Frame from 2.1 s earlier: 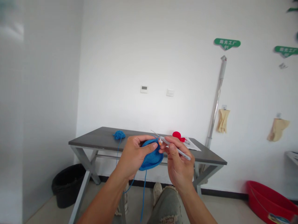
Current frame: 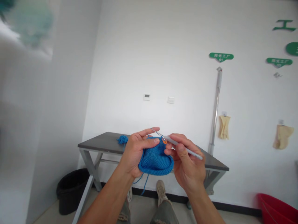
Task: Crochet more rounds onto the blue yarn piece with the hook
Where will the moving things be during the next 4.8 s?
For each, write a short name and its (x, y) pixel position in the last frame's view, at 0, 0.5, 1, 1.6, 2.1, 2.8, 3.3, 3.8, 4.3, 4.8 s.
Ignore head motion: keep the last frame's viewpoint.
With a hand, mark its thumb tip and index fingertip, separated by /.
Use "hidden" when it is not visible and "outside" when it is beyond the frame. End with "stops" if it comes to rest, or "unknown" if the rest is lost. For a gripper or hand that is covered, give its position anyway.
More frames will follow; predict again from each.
blue crocheted piece: (156, 157) (161, 168) (162, 168) (164, 168) (164, 164) (169, 178) (170, 187) (170, 185) (166, 175) (163, 164)
gray crochet hook: (181, 147) (194, 154) (207, 157) (216, 162) (210, 167) (205, 165) (215, 168) (226, 171) (223, 172) (205, 175)
left hand: (165, 140)/(159, 128) (175, 146)/(161, 128) (176, 147)/(161, 128) (173, 147)/(159, 126) (168, 142)/(156, 123) (178, 151)/(159, 128) (179, 157)/(160, 129) (177, 155)/(161, 130) (173, 149)/(158, 127) (167, 143)/(153, 124)
right hand: (176, 143)/(171, 137) (191, 154)/(182, 146) (200, 158)/(191, 151) (202, 159)/(195, 153) (193, 162)/(190, 154) (199, 161)/(193, 153) (213, 168)/(201, 160) (217, 170)/(206, 164) (205, 167)/(197, 161) (188, 165)/(183, 158)

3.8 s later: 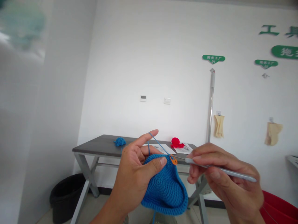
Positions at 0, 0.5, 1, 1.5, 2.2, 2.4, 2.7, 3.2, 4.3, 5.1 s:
blue crocheted piece: (164, 186) (161, 176) (158, 165) (160, 170) (152, 157) (150, 150) (147, 141) (146, 140) (142, 144) (151, 143)
gray crochet hook: (216, 169) (213, 170) (197, 173) (190, 171) (170, 162) (168, 155) (167, 141) (169, 144) (183, 143) (171, 140)
left hand: (170, 155)/(156, 131) (167, 150)/(153, 128) (162, 144)/(148, 125) (166, 150)/(155, 127) (167, 140)/(153, 124) (164, 135)/(153, 121) (161, 129)/(150, 113) (159, 130)/(149, 113) (154, 133)/(153, 116) (161, 128)/(153, 112)
right hand: (208, 169)/(198, 163) (197, 166)/(189, 160) (181, 165)/(176, 158) (176, 164)/(173, 155) (164, 155)/(162, 146) (162, 150)/(161, 139) (160, 140)/(159, 128) (162, 143)/(159, 132) (174, 144)/(168, 139) (167, 134)/(162, 129)

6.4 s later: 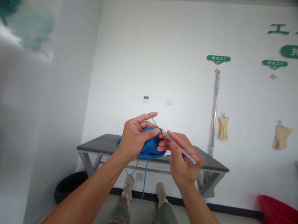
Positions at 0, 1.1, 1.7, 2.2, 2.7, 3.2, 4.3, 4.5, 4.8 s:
blue crocheted piece: (151, 144) (149, 147) (144, 150) (140, 152) (142, 153) (157, 153) (159, 157) (159, 156) (158, 152)
gray crochet hook: (176, 144) (183, 146) (191, 149) (193, 151) (191, 142) (183, 140) (203, 145) (204, 147) (200, 152)
left hand: (165, 134)/(157, 114) (164, 133)/(159, 116) (161, 136)/(159, 122) (159, 140)/(160, 127) (161, 140)/(161, 127) (171, 136)/(164, 123) (168, 137)/(161, 121) (167, 136)/(159, 119) (164, 133)/(157, 117)
right hand: (171, 141)/(169, 132) (175, 145)/(174, 137) (181, 150)/(178, 141) (184, 152)/(176, 145) (188, 140)/(181, 137) (182, 135)/(177, 132) (193, 144)/(188, 139) (192, 146)/(188, 139) (185, 149)/(181, 141)

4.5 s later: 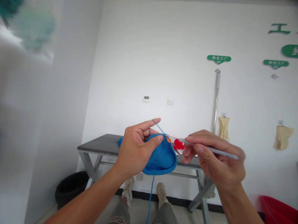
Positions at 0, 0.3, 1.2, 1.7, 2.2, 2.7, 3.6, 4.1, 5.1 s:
blue crocheted piece: (160, 156) (159, 152) (160, 153) (160, 154) (160, 151) (159, 148) (160, 155) (154, 153) (149, 150)
gray crochet hook: (204, 147) (201, 152) (194, 145) (200, 151) (200, 155) (198, 157) (190, 153) (182, 163) (185, 160)
left hand: (168, 136)/(160, 119) (164, 133)/(157, 117) (169, 132)/(159, 117) (171, 133)/(159, 117) (164, 132)/(156, 115) (162, 133)/(159, 116) (171, 136)/(162, 121) (173, 134)/(163, 119) (160, 135)/(156, 122)
right hand: (193, 146)/(188, 139) (186, 149)/(181, 141) (193, 137)/(186, 136) (192, 143)/(186, 139) (188, 148)/(183, 141) (182, 149)/(178, 141) (181, 145)/(177, 140) (172, 154)/(171, 146) (180, 159)/(167, 151)

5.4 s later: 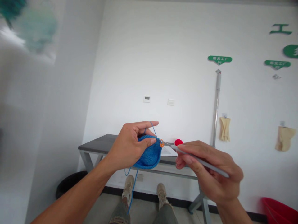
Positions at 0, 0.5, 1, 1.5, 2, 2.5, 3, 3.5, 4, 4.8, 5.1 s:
blue crocheted piece: (148, 152) (156, 155) (156, 156) (152, 156) (148, 160) (148, 165) (148, 166) (145, 169) (141, 175) (142, 178) (157, 167)
gray crochet hook: (196, 159) (181, 147) (178, 161) (187, 156) (188, 157) (191, 160) (192, 161) (194, 163) (199, 166) (203, 160) (183, 151)
left hand: (161, 138)/(159, 123) (163, 138)/(161, 124) (172, 141)/(162, 121) (169, 138)/(164, 125) (168, 142)/(161, 126) (166, 144)/(160, 128) (166, 147)/(159, 127) (162, 151)/(161, 131) (161, 159)/(166, 140) (162, 162)/(170, 146) (170, 147)/(166, 132)
right hand: (184, 156)/(178, 148) (178, 138)/(172, 139) (170, 155)/(171, 144) (177, 154)/(176, 142) (179, 157)/(176, 147) (181, 159)/(174, 149) (182, 160)/(174, 150) (184, 164)/(175, 154) (188, 167)/(177, 159) (198, 160)/(188, 154) (183, 145)/(176, 142)

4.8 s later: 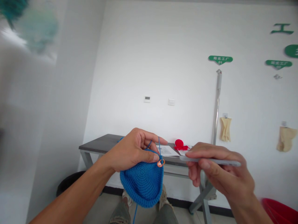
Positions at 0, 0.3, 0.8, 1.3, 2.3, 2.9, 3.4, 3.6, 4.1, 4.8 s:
blue crocheted piece: (143, 178) (158, 167) (160, 166) (159, 173) (159, 173) (161, 167) (163, 168) (164, 169) (162, 169) (155, 168)
gray crochet hook: (205, 161) (185, 151) (192, 153) (194, 154) (213, 162) (210, 166) (195, 170) (201, 168) (197, 171) (193, 179)
left hand: (164, 162)/(171, 146) (171, 147)/(168, 132) (173, 147)/(164, 132) (171, 148)/(161, 128) (171, 149)/(162, 128) (164, 144)/(159, 124) (166, 146)/(164, 125) (171, 147)/(165, 125) (177, 148)/(163, 125) (174, 147)/(162, 125)
right hand: (199, 160)/(189, 154) (185, 146)/(177, 142) (187, 147)/(181, 140) (190, 150)/(184, 144) (200, 160)/(192, 153) (193, 162)/(188, 153) (180, 162)/(176, 151) (185, 162)/(183, 150) (182, 165)/(181, 153) (179, 171)/(179, 161)

